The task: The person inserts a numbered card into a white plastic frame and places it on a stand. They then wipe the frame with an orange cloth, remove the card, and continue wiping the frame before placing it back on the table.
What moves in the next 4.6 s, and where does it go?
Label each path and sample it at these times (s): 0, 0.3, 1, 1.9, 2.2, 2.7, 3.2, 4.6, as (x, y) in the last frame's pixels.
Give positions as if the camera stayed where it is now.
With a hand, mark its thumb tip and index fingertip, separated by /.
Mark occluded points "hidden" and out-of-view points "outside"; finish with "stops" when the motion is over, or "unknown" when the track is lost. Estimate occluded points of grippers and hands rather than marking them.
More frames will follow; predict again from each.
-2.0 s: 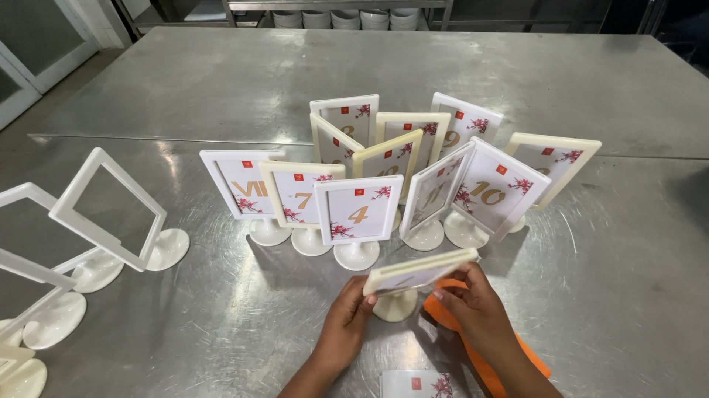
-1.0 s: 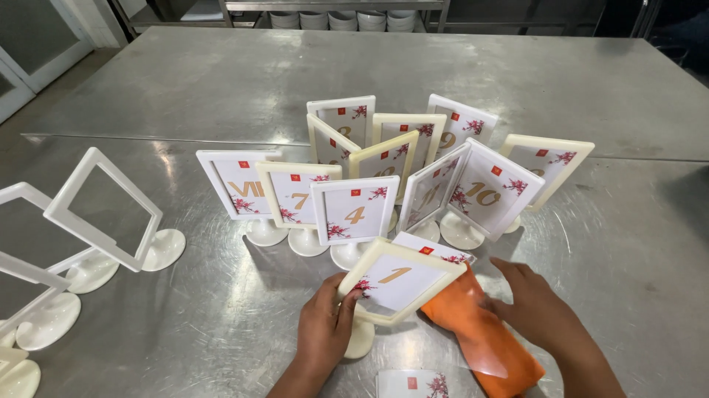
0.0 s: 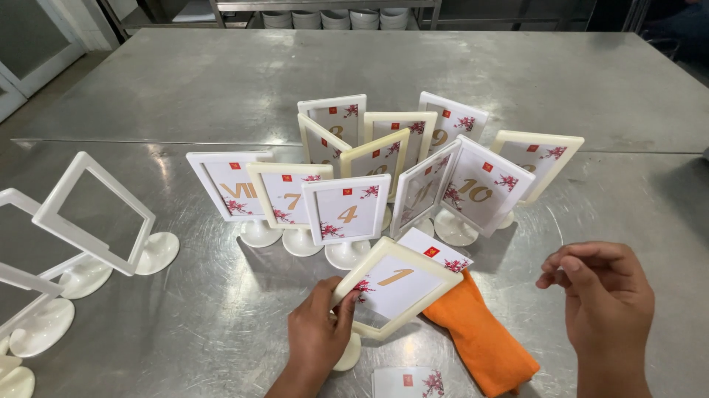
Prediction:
cream plastic frame stand for number 1: (393, 290) (399, 295) (399, 297) (404, 301) (406, 301) (408, 302) (410, 304) (413, 299)
floral number 1 card: (405, 273) (414, 281) (416, 284) (422, 288) (428, 288) (440, 285) (443, 287) (417, 297)
left hand: (353, 294)/(343, 285) (361, 299)/(351, 292) (361, 301)/(351, 292) (362, 305)/(354, 298) (372, 310)/(354, 298) (371, 308)/(356, 299) (372, 311)/(357, 301) (370, 305)/(373, 304)
right hand: (566, 259)/(573, 257) (551, 267)/(561, 263) (561, 271)/(573, 267) (490, 280)/(486, 276) (495, 280)/(504, 266) (496, 280)/(550, 228) (500, 282)/(526, 244) (429, 302)/(420, 300)

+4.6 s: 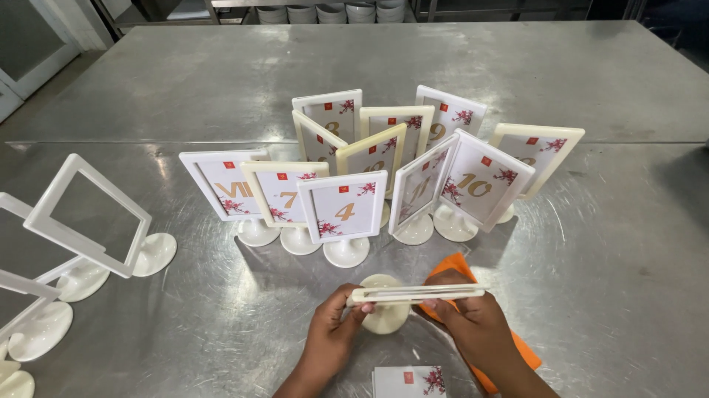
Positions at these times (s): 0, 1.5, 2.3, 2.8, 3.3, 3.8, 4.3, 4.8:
cream plastic frame stand for number 1: (412, 296) (401, 228) stops
floral number 1 card: (417, 294) (400, 229) stops
empty cream plastic frame stand: (6, 371) (6, 371) (6, 371) (187, 334) (315, 308) (410, 288) (366, 304) (349, 287)
orange cloth: (476, 326) (476, 326) (532, 341) (529, 340) (525, 338) (538, 353) (538, 353) (498, 338)
left hand: (369, 303)/(373, 302) (390, 315)/(356, 259) unknown
right hand: (429, 299)/(420, 297) (414, 283)/(438, 235) (515, 371)/(519, 338) (514, 372)/(514, 336) (496, 373)/(510, 332) (452, 364)/(458, 307) (427, 369)/(434, 315) (516, 338)/(506, 352)

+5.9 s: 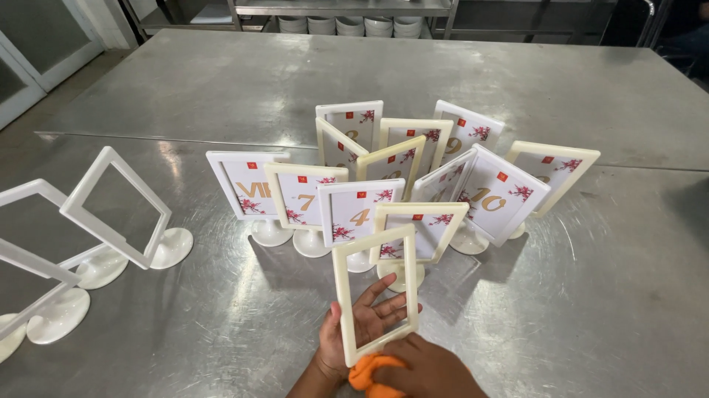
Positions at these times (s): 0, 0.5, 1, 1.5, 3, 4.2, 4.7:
empty cream plastic frame stand: (377, 294) (379, 294) (375, 294) (377, 295) (391, 307) stops
orange cloth: (377, 376) (368, 376) (400, 347) (394, 345) (423, 298) (440, 267) (440, 267)
left hand: (334, 304)/(395, 279) (337, 306)/(397, 280) (333, 303)/(394, 279) (331, 300)/(394, 279) (341, 302)/(405, 294) (352, 311)/(408, 289) (354, 313)/(409, 289)
right hand: (382, 386)/(370, 375) (387, 393)/(376, 374) (422, 371)/(402, 343) (409, 363)/(394, 350) (435, 328)/(420, 298) (456, 302)/(442, 258) (453, 299)/(444, 256)

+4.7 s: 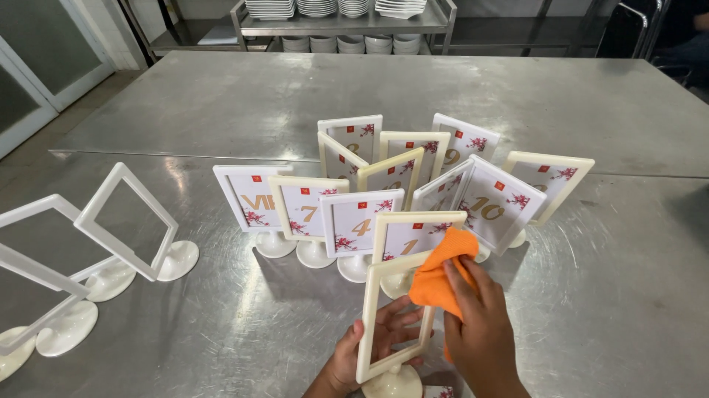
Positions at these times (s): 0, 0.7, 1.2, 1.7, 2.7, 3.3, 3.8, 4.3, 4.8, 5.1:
empty cream plastic frame stand: (400, 315) (402, 314) (395, 307) (398, 308) (394, 312) (389, 307) (392, 310) (383, 305) stops
orange cloth: (442, 274) (447, 273) (369, 351) (369, 348) (398, 360) (408, 355) (403, 350) (399, 356) (374, 386) (422, 376)
left hand: (359, 322)/(413, 298) (362, 319)/(416, 297) (346, 307)/(407, 293) (357, 307)/(407, 292) (346, 313)/(405, 289) (341, 307)/(401, 287) (345, 310)/(405, 290) (340, 309)/(398, 288) stops
right hand: (456, 306)/(446, 263) (466, 304)/(451, 261) (369, 361)/(366, 349) (375, 366)/(364, 358) (410, 375)/(401, 377) (421, 372)/(404, 366) (405, 381)/(391, 357) (409, 379)/(392, 365) outside (449, 390)/(420, 386)

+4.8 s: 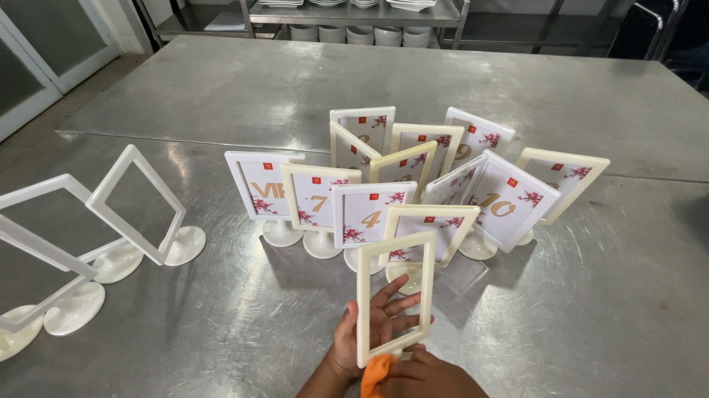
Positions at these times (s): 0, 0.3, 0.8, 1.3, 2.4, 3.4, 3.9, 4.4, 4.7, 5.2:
empty cream plastic frame stand: (395, 297) (393, 298) (398, 300) (401, 301) (394, 301) (381, 297) (386, 298) (393, 300) (390, 294) (396, 296)
orange cloth: (378, 376) (425, 368) (398, 381) (382, 375) (390, 376) (413, 350) (486, 301) (507, 328) stops
left hand: (352, 302)/(408, 279) (348, 302)/(404, 276) (353, 304)/(407, 279) (358, 311)/(406, 278) (349, 303)/(402, 277) (337, 302)/(399, 278) (344, 303)/(402, 279) (388, 351)/(390, 279) (362, 320)/(357, 267) (348, 297)/(416, 281)
right hand: outside/(377, 395) (452, 382)/(423, 378) (412, 395)/(397, 386) outside/(377, 391) outside/(396, 389) (426, 361)/(410, 357) (477, 339)/(484, 299) (399, 371)/(401, 357) (431, 347)/(428, 332) (442, 328)/(438, 296)

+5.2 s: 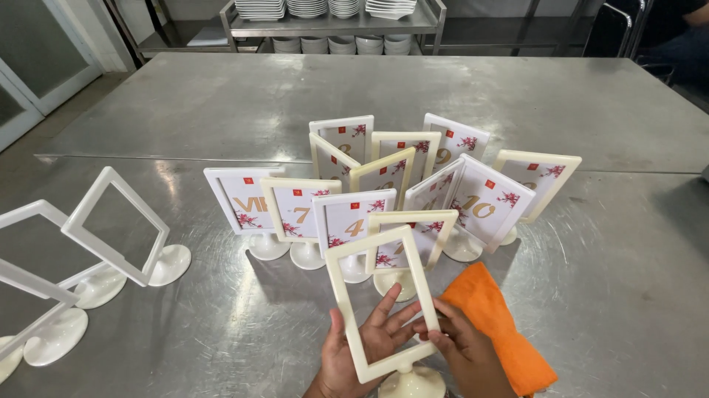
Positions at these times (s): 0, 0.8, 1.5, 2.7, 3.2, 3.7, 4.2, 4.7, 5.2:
empty cream plastic frame stand: (383, 303) (372, 301) (388, 307) (374, 302) (373, 303) (365, 298) (375, 307) (373, 302) (389, 316)
orange cloth: (495, 327) (475, 305) (375, 389) (408, 369) (419, 365) (413, 349) (392, 364) (370, 372) (459, 306)
left hand: (333, 308)/(401, 287) (326, 309)/(391, 285) (339, 312)/(390, 281) (334, 310)/(389, 283) (332, 309)/(386, 282) (326, 307)/(379, 278) (333, 314)/(389, 284) (332, 312)/(387, 297) (344, 316)/(406, 295)
right hand: (431, 333)/(426, 300) (503, 333)/(472, 293) (367, 385)/(365, 385) (413, 379)/(402, 367) (442, 376)/(413, 362) (425, 365)/(406, 348) (406, 371)/(396, 372) (386, 381)/(369, 377) (484, 334)/(459, 301)

